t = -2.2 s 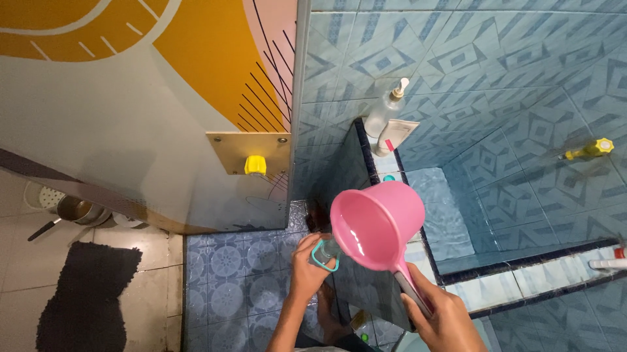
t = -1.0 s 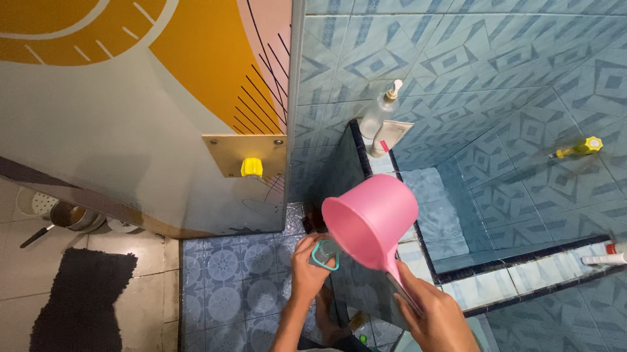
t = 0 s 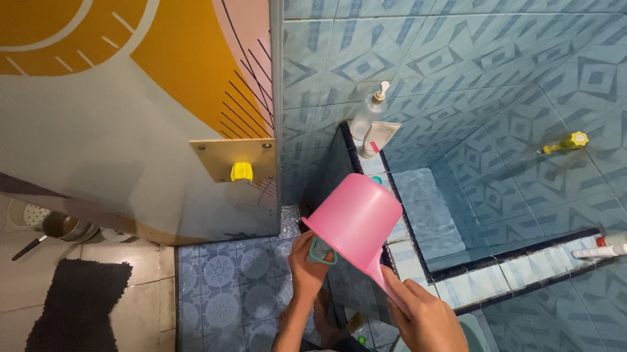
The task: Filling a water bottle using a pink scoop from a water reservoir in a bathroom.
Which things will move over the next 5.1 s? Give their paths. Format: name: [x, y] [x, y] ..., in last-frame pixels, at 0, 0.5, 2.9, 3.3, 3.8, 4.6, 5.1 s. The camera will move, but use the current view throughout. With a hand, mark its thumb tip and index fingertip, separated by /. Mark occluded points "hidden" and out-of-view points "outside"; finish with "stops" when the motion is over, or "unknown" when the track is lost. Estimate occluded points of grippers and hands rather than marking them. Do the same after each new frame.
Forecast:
pink plastic scoop: [356, 224] [445, 207] [429, 199] [462, 195] [392, 231] [366, 255] [364, 258]
clear bottle with teal handle: [320, 253] [339, 246] hidden [375, 235] [332, 256] [313, 281] [312, 282]
left hand: [332, 254]/[324, 235] [348, 248]/[341, 229] unknown
right hand: [391, 302]/[384, 263] [439, 247]/[446, 241] [427, 224]/[425, 224] [467, 244]/[458, 234] [416, 297]/[415, 272] [398, 326]/[402, 295] [396, 328]/[402, 297]

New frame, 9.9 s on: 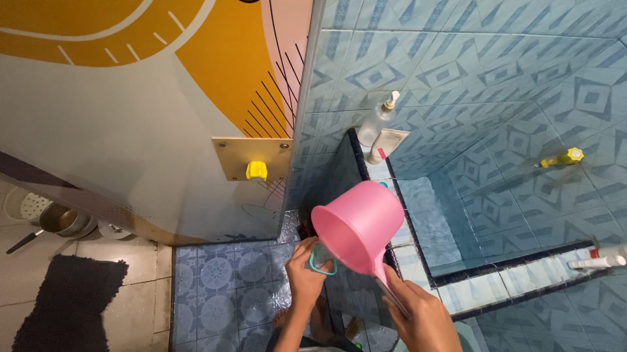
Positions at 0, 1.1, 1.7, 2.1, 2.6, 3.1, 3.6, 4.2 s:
pink plastic scoop: [361, 229] [445, 252] stops
clear bottle with teal handle: [321, 259] [324, 254] [328, 255] [329, 259] [290, 282] [301, 274] [319, 262] [313, 255]
left hand: [331, 261]/[324, 241] [332, 254]/[324, 237] [337, 255]/[328, 236] [342, 252]/[331, 233] [340, 234]/[328, 225] [343, 238]/[333, 228] [345, 280]/[296, 231] [334, 259]/[305, 234]
right hand: [387, 303]/[385, 262] [442, 300]/[441, 291] [449, 305]/[459, 298] [314, 286]/[338, 249] [292, 278]/[313, 258] [297, 279]/[326, 258] [303, 276]/[321, 257] [330, 281]/[334, 238]

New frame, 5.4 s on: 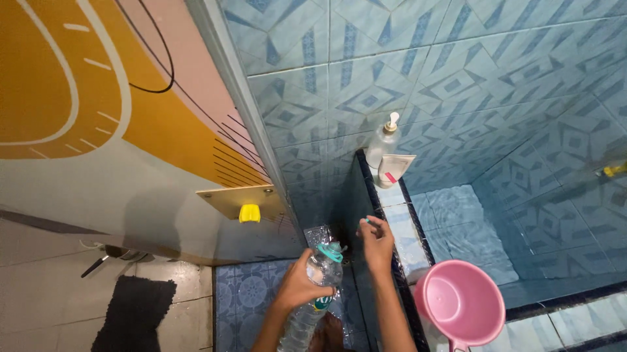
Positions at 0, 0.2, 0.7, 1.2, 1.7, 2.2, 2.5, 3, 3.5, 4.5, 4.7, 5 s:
clear bottle with teal handle: [315, 293] [312, 289] [269, 293] [185, 349] outside outside outside outside outside outside outside outside
teal bottle cap: [365, 221] [350, 222] [262, 271] outside outside outside outside outside outside outside outside outside
left hand: [331, 291]/[319, 254] [330, 292]/[318, 257] [290, 306]/[261, 266] outside/[178, 312] outside/[127, 336] outside outside outside outside outside outside outside
right hand: [362, 222]/[367, 218] [355, 221]/[359, 220] [281, 272]/[288, 267] [173, 349]/[163, 331] outside outside outside outside outside outside outside outside

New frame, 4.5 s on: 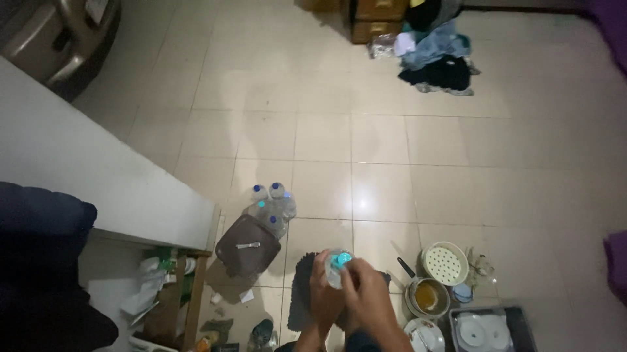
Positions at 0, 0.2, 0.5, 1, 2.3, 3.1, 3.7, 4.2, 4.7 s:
clear bottle with teal handle: [337, 271] [337, 247] [329, 221] [309, 189] [312, 222] [312, 222] hidden hidden hidden
teal bottle cap: [343, 258] [339, 240] [334, 221] [312, 193] [315, 210] [315, 210] hidden hidden hidden
clear bottle with blue neck ring: [288, 205] [288, 205] [288, 205] [288, 205] [288, 205] [293, 286] outside outside outside
light blue bottle cap: [287, 196] [287, 196] [287, 196] [287, 196] [287, 196] [291, 283] outside outside outside
left hand: [351, 271]/[343, 259] [342, 249]/[341, 240] [329, 225]/[333, 228] [309, 193]/[311, 197] [286, 192]/[279, 184] [280, 288]/[276, 286] outside outside outside
right hand: [342, 274]/[346, 270] [342, 246]/[345, 246] [335, 224]/[336, 227] [312, 198]/[311, 201] [298, 188]/[298, 181] [294, 276]/[292, 271] outside outside outside

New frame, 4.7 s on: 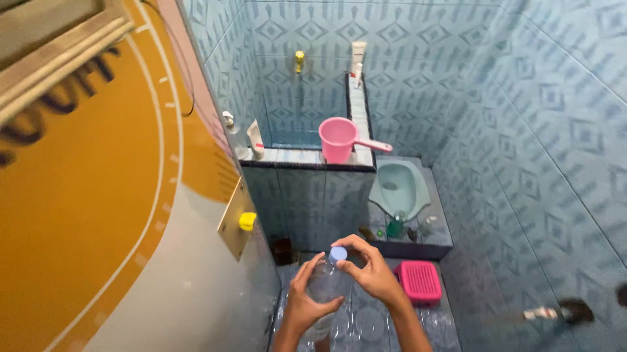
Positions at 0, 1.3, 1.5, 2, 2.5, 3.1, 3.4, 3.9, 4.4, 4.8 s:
pink plastic scoop: [340, 140] [340, 140] [340, 140] [340, 140] [340, 140] [327, 106] [309, 117] [307, 155] [318, 174] [314, 183]
clear bottle with blue neck ring: [324, 288] [300, 167] [306, 169] [311, 168] [329, 156] [323, 89] [312, 74] [289, 80] [276, 93] [270, 88]
light blue bottle cap: [338, 254] [282, 149] stops
left hand: [341, 298]/[321, 252] [305, 178]/[277, 179] [310, 180]/[282, 183] [312, 179]/[283, 183] [331, 170]/[303, 168] [329, 115]/[300, 109] [319, 100]/[291, 96] [301, 97]/[276, 101] [282, 105]/[260, 115] [279, 100]/[254, 112]
right hand: [335, 265]/[334, 249] [279, 154]/[279, 148] [278, 155]/[280, 149] [317, 208]/[316, 208] [368, 132]/[354, 146] [346, 120]/[342, 122] [322, 126]/[324, 131] [311, 159]/[317, 163] [324, 183]/[324, 180] [315, 190]/[316, 191]

